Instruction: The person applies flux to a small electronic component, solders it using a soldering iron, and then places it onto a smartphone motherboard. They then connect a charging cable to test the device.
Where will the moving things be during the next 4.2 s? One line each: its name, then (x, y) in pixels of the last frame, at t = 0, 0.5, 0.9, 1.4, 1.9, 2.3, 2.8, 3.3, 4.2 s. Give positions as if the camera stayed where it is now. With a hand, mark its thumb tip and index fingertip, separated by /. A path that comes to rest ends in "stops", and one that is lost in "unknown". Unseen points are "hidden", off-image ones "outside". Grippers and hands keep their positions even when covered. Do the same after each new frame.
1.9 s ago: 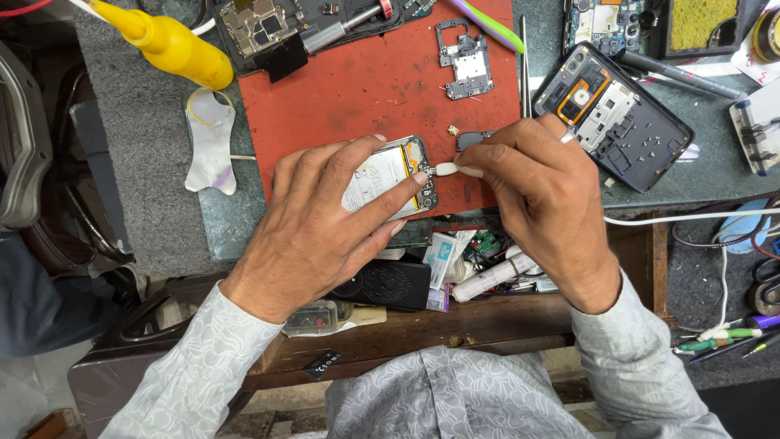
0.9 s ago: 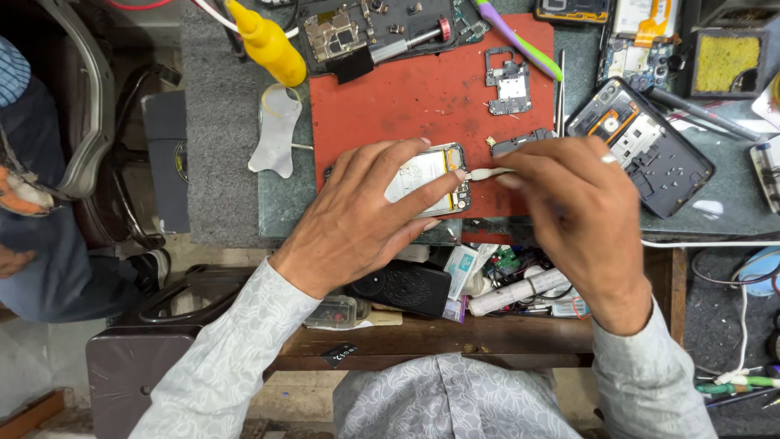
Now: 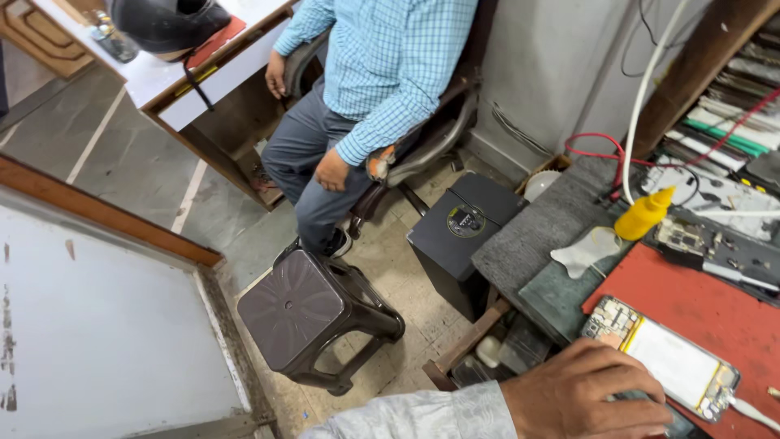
opened smartphone with white battery: (662, 357) (662, 357) (662, 357) (662, 357) (662, 357) (662, 357) (662, 357) (675, 366) (655, 360)
small black speaker module cover: outside outside outside outside outside (738, 420) (751, 415) (729, 389) (729, 386)
left hand: (646, 436)/(654, 418) outside/(722, 422) outside outside outside outside (771, 387)/outside (726, 366)/(777, 328) (702, 378)/(733, 368)

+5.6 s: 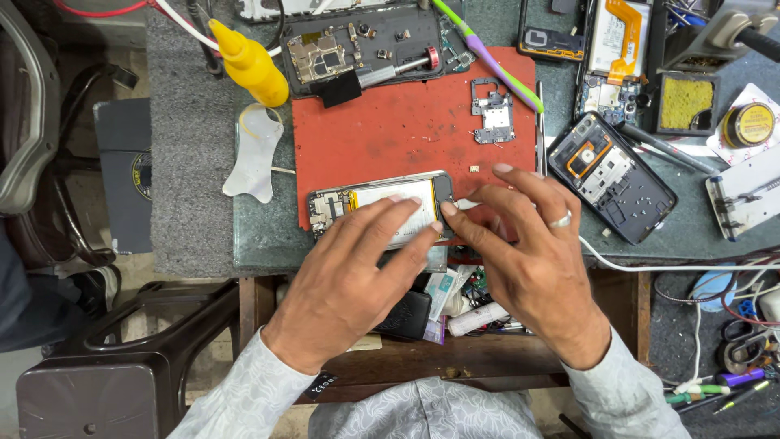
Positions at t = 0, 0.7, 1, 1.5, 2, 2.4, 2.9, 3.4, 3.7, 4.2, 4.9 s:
opened smartphone with white battery: (380, 205) (406, 220) (405, 218) (406, 224) (412, 230) (411, 231) (402, 224) (416, 234) (416, 231) (406, 229) (404, 226)
small black speaker module cover: (444, 198) (456, 199) (458, 201) (466, 211) (470, 218) (470, 219) (466, 211) (474, 212) stops
left hand: (410, 263)/(430, 223) (439, 183)/(432, 168) (437, 196)/(449, 167) (445, 224)/(457, 189) (459, 214)/(459, 190) (464, 210)/(462, 180) (444, 199)/(450, 177) (434, 199)/(431, 199) (450, 199)/(458, 183) (454, 220)/(468, 174) (453, 213)/(452, 183)
right hand: (491, 237)/(448, 208) (484, 248)/(462, 215) (489, 249)/(464, 215) (494, 258)/(478, 221) (491, 267)/(472, 232) (490, 266)/(467, 226) (487, 269)/(469, 229) (496, 271)/(475, 231) (506, 278)/(477, 236) (501, 279)/(480, 238) (495, 278)/(477, 239)

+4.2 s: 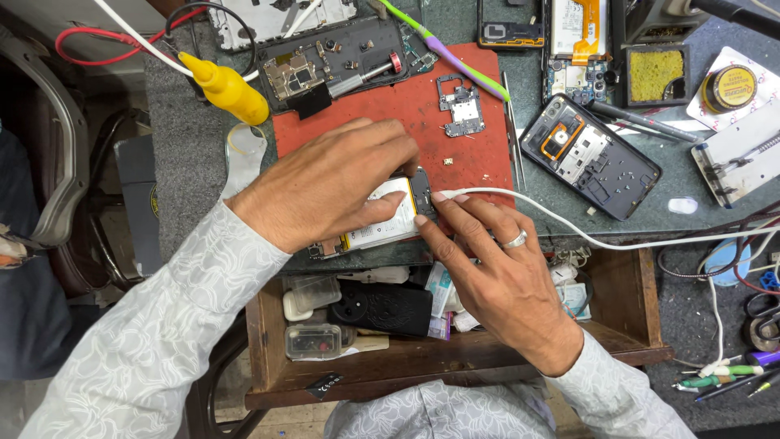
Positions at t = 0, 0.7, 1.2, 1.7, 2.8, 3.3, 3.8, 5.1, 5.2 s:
opened smartphone with white battery: (375, 222) (374, 220) (378, 221) (391, 228) (391, 225) (381, 217) (363, 204) (337, 220) (333, 221)
small black speaker module cover: (422, 195) (420, 195) (422, 196) (430, 204) (432, 202) (423, 188) (410, 183) (394, 204) (390, 203)
left hand: (396, 203)/(403, 159) (396, 197)/(391, 170) (381, 189)/(415, 141) (400, 192)/(426, 168) (423, 204)/(415, 185) (412, 184)/(413, 151) (371, 213)/(369, 183) (385, 267)/(389, 237) (381, 267)/(386, 239)
right hand: (453, 256)/(422, 217) (448, 255)/(420, 219) (453, 256)/(422, 218) (459, 255)/(427, 219) (457, 250)/(426, 215) (454, 249)/(423, 204) (428, 230)/(400, 172) (406, 217)/(420, 215) (402, 217)/(414, 217)

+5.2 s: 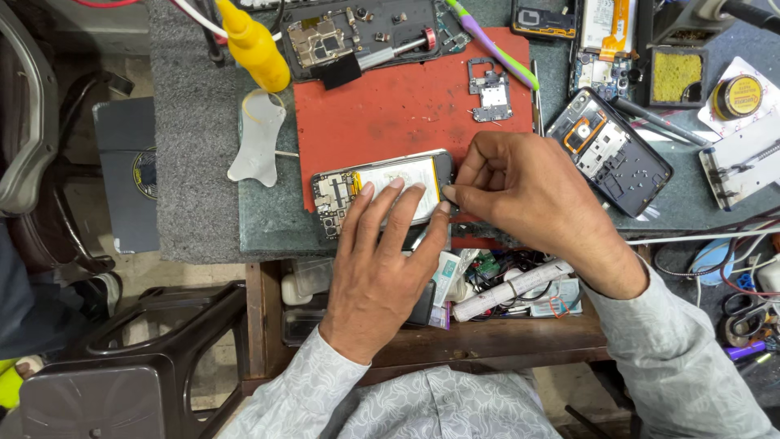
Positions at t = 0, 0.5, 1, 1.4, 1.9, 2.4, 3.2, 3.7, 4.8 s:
opened smartphone with white battery: (383, 193) (371, 195) (372, 196) (369, 195) (381, 194) (409, 195) (400, 197) (409, 198) (460, 200)
small black speaker module cover: (445, 177) (431, 177) (432, 182) (431, 183) (435, 190) (450, 189) (462, 177) (472, 177) (503, 182)
left hand: (431, 244)/(440, 214) (419, 244)/(426, 220) unknown
right hand: (457, 192)/(469, 193) (437, 183)/(449, 183) (433, 174)/(452, 180) (425, 158)/(443, 161) (427, 160)/(447, 159) (445, 153)/(467, 150) (469, 216)/(469, 193) (473, 225)/(471, 195) (507, 258)/(515, 203)

